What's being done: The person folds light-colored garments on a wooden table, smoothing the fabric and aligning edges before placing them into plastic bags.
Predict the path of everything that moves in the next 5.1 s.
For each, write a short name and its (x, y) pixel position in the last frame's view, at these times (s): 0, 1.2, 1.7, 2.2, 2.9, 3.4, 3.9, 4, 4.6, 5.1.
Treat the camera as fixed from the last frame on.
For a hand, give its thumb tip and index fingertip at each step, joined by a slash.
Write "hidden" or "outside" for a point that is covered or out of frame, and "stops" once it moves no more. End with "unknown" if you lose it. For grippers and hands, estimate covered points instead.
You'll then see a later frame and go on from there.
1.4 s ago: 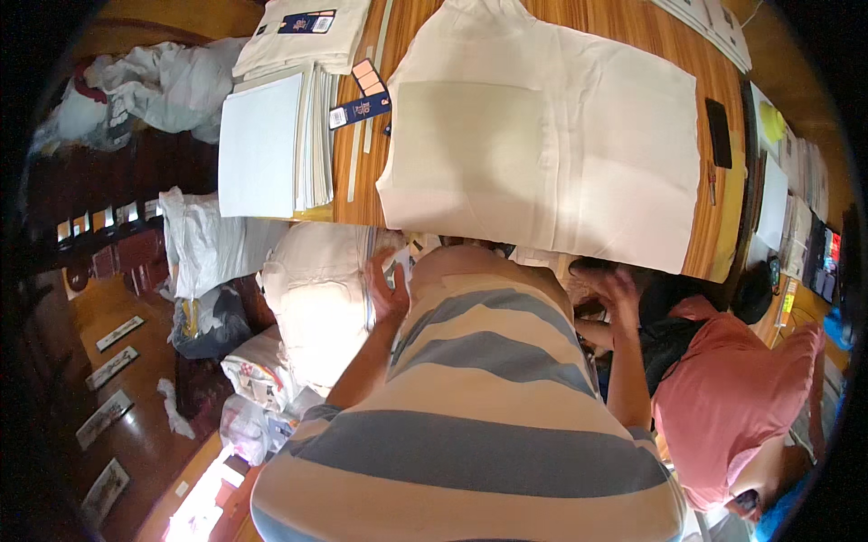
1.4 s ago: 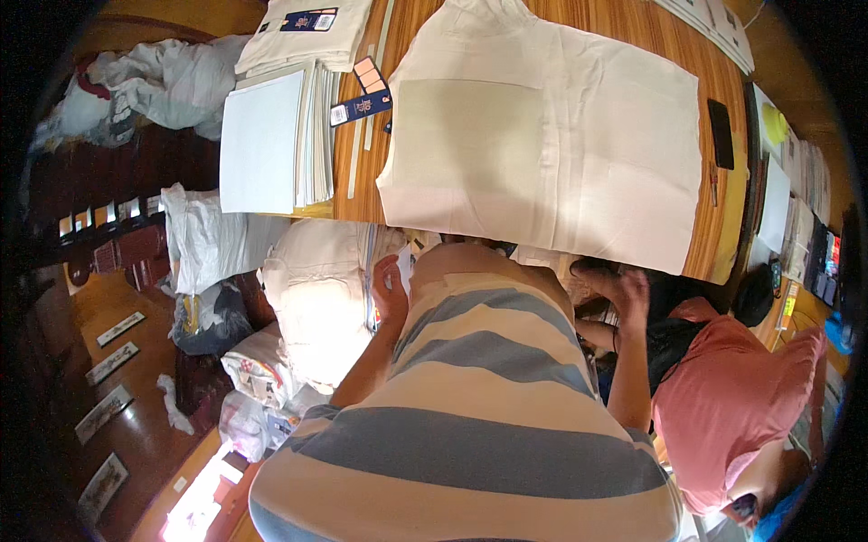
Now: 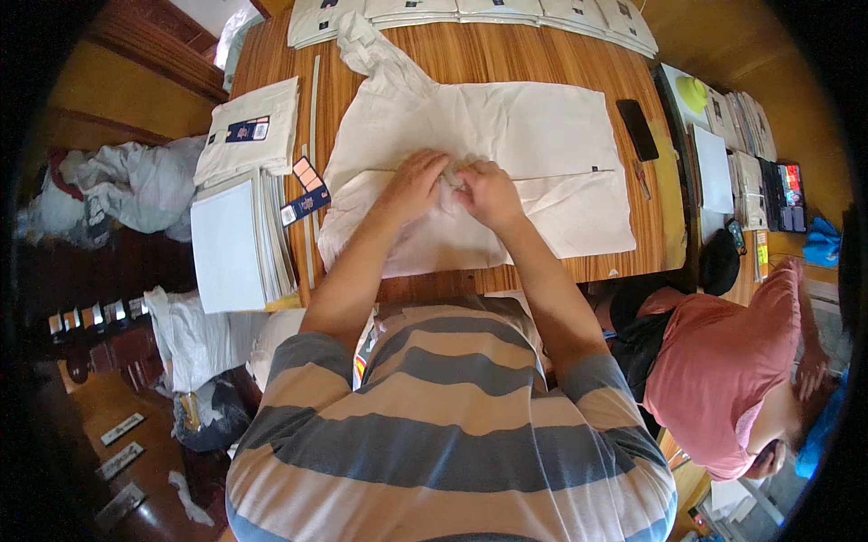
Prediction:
cream long-sleeved shirt with tags: (468, 176) (472, 174) (476, 194) (462, 198) (467, 188) (470, 193) (469, 188) (470, 191) (474, 199) (472, 203)
left hand: (442, 179)/(447, 157) (442, 172)/(446, 151) (458, 243)/(462, 204) (331, 283)/(312, 268) (368, 261)/(353, 230) (348, 247)/(341, 222) (373, 255)/(353, 204) (371, 255)/(354, 204) (358, 257)/(350, 205) (341, 272)/(340, 233)
right hand: (462, 193)/(461, 177) (612, 143)/(621, 148) (588, 210)/(608, 187) (367, 273)/(350, 264) (553, 155)/(572, 138) (600, 188)/(604, 175) (452, 81)/(462, 77) (458, 69)/(466, 61) (590, 222)/(591, 212) (596, 243)/(611, 211)

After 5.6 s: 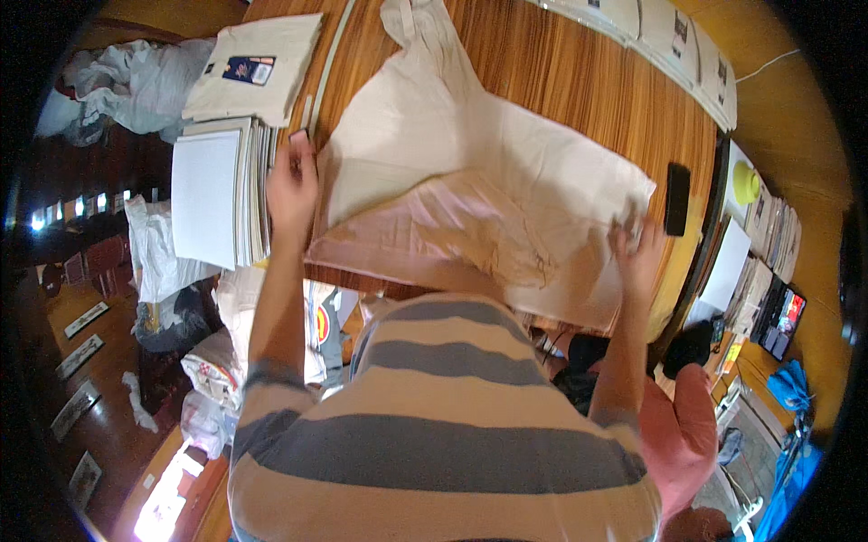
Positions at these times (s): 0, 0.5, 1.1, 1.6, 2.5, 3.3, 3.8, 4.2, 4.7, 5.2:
cream long-sleeved shirt with tags: (464, 201) (474, 200) (472, 240) (473, 246) (500, 252) (490, 258) (458, 246) (432, 258) (460, 252) (471, 250)
left hand: (310, 154)/(306, 147) (347, 112)/(331, 128) (403, 231)/(418, 198) (428, 282)/(447, 263) (481, 275)/(500, 235) (482, 279)/(501, 233) (415, 254)/(408, 208) (389, 267)/(426, 212) (371, 228)/(367, 220) (376, 218)/(384, 190)
right hand: (623, 230)/(642, 216) (632, 196)/(645, 193) (618, 299)/(614, 280) (605, 305)/(604, 287) (621, 265)/(626, 265) (569, 281)/(599, 256) (499, 155)/(492, 140) (475, 286)/(482, 276) (584, 259)/(578, 270) (561, 249)/(569, 231)

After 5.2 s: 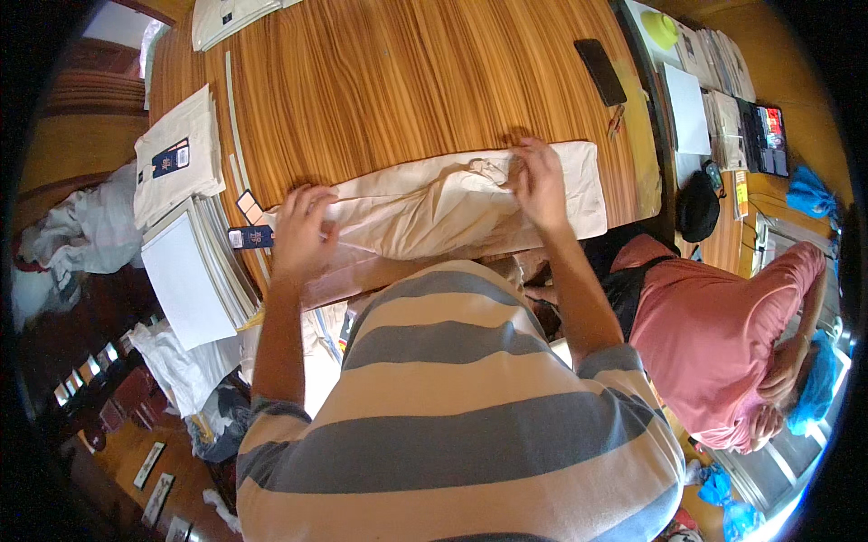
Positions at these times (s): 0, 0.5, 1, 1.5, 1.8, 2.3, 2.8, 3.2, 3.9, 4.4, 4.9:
cream long-sleeved shirt with tags: (434, 210) (440, 184) (438, 127) (425, 148) (424, 173) (397, 163) (436, 185) (402, 149) (423, 137) (472, 166) (476, 72)
left hand: (338, 224)/(332, 197) (403, 203)/(393, 157) (431, 141)/(423, 80) (518, 267)/(524, 233) (463, 243)/(473, 229) (449, 214)/(436, 177) (461, 289)/(483, 251) (370, 158)/(397, 162) (471, 143)/(456, 109) (443, 148)/(419, 135) (400, 75)/(400, 67)
right hand: (518, 169)/(515, 149) (554, 167)/(569, 137) (556, 193)/(557, 167) (546, 249)/(541, 215) (545, 200)/(544, 188) (444, 136)/(461, 123) (530, 220)/(517, 190) (440, 134)/(444, 130) (508, 104)/(525, 94) (519, 192)/(514, 208) (545, 81)/(545, 108)

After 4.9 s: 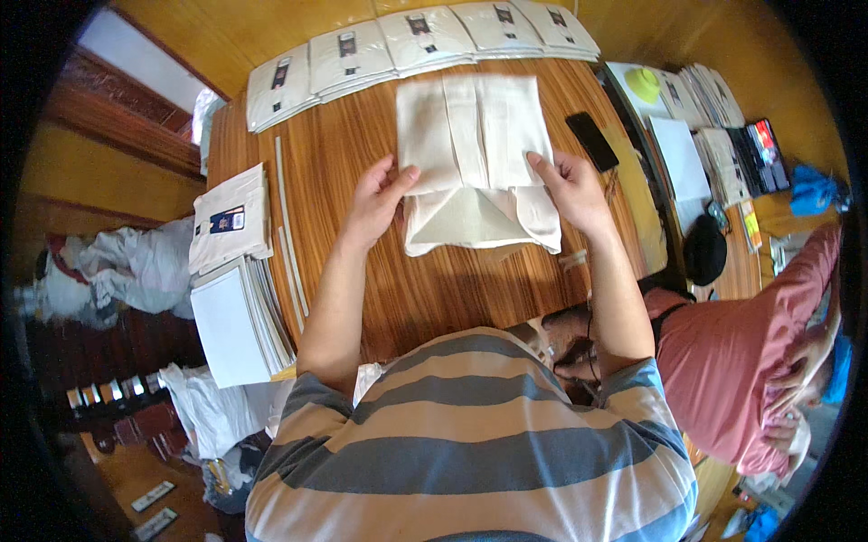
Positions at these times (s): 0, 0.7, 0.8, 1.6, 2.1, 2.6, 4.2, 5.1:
cream long-sleeved shirt with tags: (475, 160) (453, 259) (450, 256) (452, 260) (453, 263) (456, 264) (462, 271) (461, 275)
left hand: (416, 166)/(417, 160) (425, 286)/(400, 290) (444, 287)/(425, 289) (461, 298)/(453, 300) (421, 303)/(417, 306) (412, 323)/(412, 318) (421, 315)/(409, 306) (432, 349)/(428, 344)
right hand: (531, 159)/(535, 183) (499, 264)/(510, 257) (481, 291)/(493, 283) (494, 291)/(499, 285) (505, 283)/(509, 284) (517, 290)/(518, 280) (526, 327)/(529, 320) (521, 325)/(525, 319)

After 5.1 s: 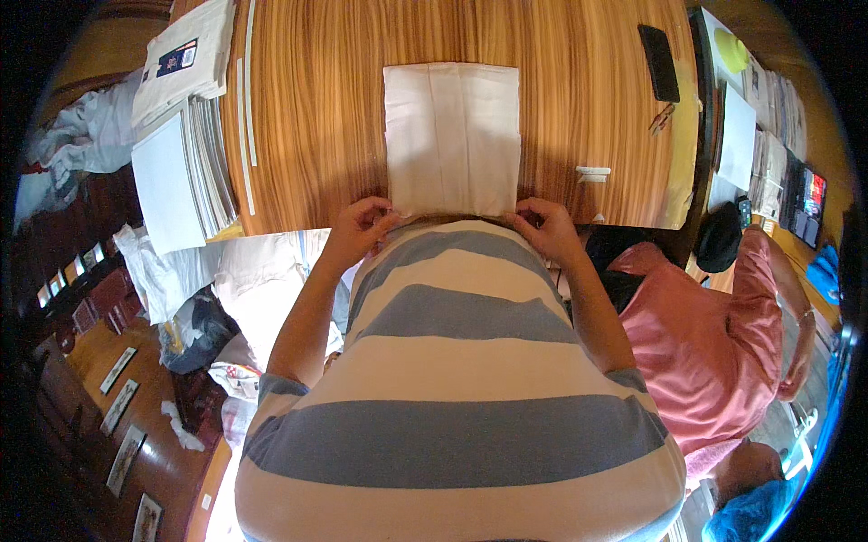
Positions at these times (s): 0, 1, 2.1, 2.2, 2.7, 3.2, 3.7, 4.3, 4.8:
cream long-sleeved shirt with tags: (453, 142) (453, 145) (436, 142) (431, 147) (426, 144) (176, 42) (172, 68) stops
cream long-sleeved shirt with tags: (258, 291) (258, 291) (258, 291) (258, 291) (258, 291) (258, 291) (258, 291) (258, 291) (270, 309)
left hand: (396, 220)/(393, 212) (464, 198)/(458, 138) (344, 117)/(354, 123) (341, 131)/(348, 136) (394, 109)/(382, 108) (146, 53)/(145, 64) (123, 145)/(123, 147) (379, 350)/(375, 348) (413, 392)/(417, 389)
right hand: (507, 220)/(513, 214) (459, 175)/(462, 129) (433, 53)/(441, 47) (453, 73)/(466, 57) (498, 187)/(496, 188) outside (269, 82)/(287, 85) (300, 201)/(304, 198) (288, 169)/(301, 165)

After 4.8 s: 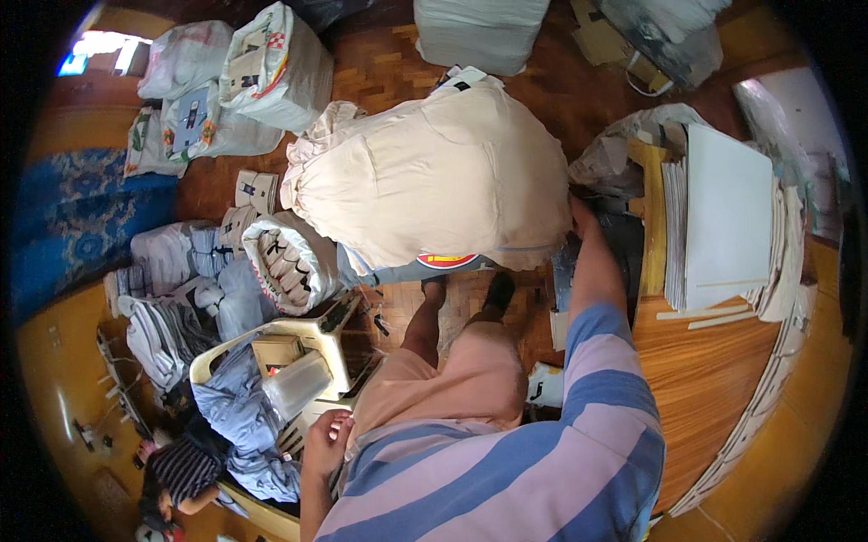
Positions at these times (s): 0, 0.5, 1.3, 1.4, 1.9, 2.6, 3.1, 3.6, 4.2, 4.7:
cream long-sleeved shirt with tags: (431, 179) (423, 194) (207, 495) (132, 449) (273, 473) (108, 324) (298, 489) (691, 517) hidden (726, 516)
left hand: (350, 421)/(348, 416) (404, 446)/(401, 439) (309, 440)/(287, 429) (312, 458)/(292, 447) (300, 486)/(298, 473) (75, 401)/(66, 389) (90, 391)/(86, 372) unknown
right hand: (569, 188)/(561, 194) (574, 184)/(566, 181) (336, 427)/(349, 409) (318, 464)/(319, 445) (308, 510)/(315, 495) (301, 237)/(291, 218) outside unknown

